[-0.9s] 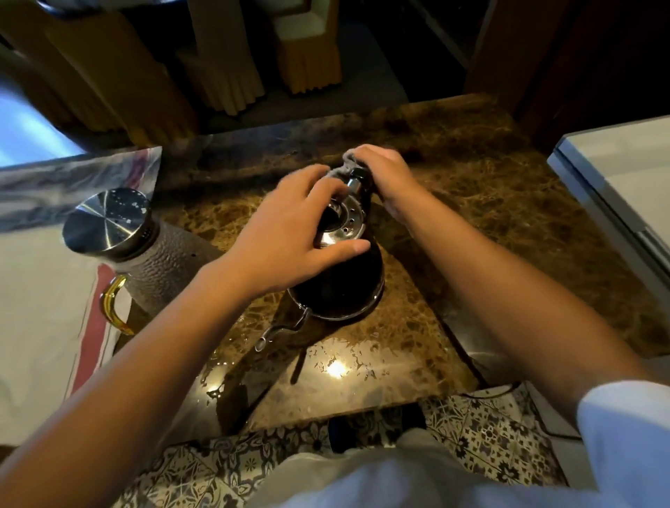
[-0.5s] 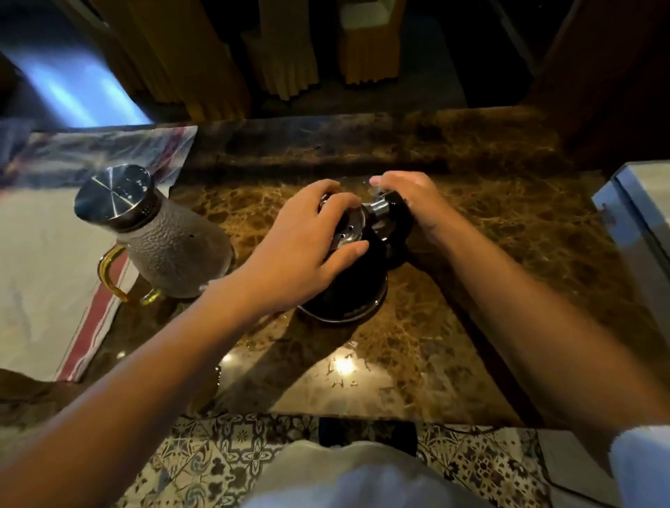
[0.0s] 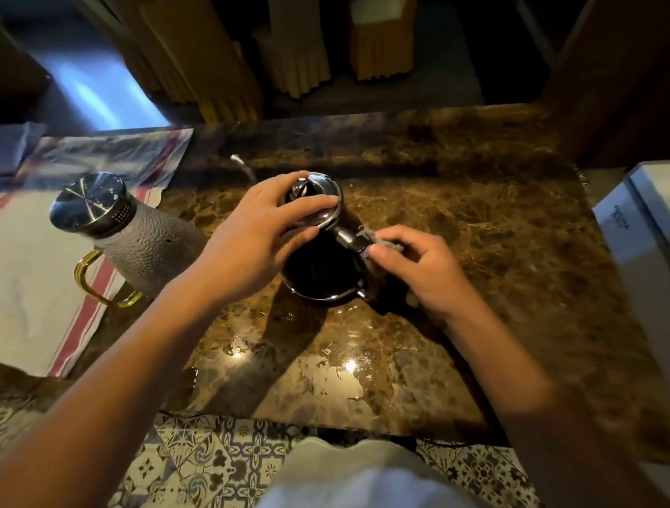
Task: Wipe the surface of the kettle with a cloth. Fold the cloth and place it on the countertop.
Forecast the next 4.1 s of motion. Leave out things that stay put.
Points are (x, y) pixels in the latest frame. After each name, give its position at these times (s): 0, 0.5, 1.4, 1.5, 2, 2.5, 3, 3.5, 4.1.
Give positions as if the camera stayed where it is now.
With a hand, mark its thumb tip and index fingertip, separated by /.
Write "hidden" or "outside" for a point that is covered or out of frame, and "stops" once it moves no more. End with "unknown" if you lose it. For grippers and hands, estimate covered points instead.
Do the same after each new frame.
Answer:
black gooseneck kettle: (322, 246) (299, 233) (291, 227) stops
grey cloth: (383, 246) (297, 273) (329, 250) (329, 248) (359, 282) (361, 288) (450, 262) (513, 192) (512, 245)
left hand: (314, 236)/(332, 201) (253, 228)/(290, 197) (304, 270)/(322, 228) (303, 263)/(318, 235) (343, 300)/(363, 253) (327, 258)/(334, 246) (424, 226)/(403, 214) (454, 221)/(453, 208) (471, 218)/(474, 213)
right hand: (370, 252)/(366, 247) (276, 279)/(286, 267) (332, 252)/(327, 232) (337, 247)/(337, 233) (365, 258)/(374, 247) (366, 293)/(404, 292) (531, 235)/(533, 223) (564, 217)/(562, 202) (540, 219)/(550, 219)

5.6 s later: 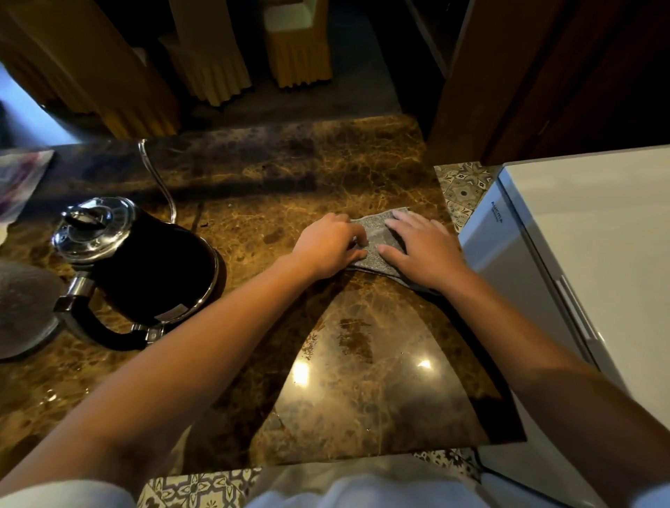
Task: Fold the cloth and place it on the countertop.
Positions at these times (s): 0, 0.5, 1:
grey cloth: (379, 243) (374, 260) (374, 264)
left hand: (366, 249)/(365, 238) (362, 312)/(351, 306) (350, 280)/(337, 224)
right hand: (379, 246)/(387, 219) (384, 243)/(398, 210) (388, 276)/(410, 238)

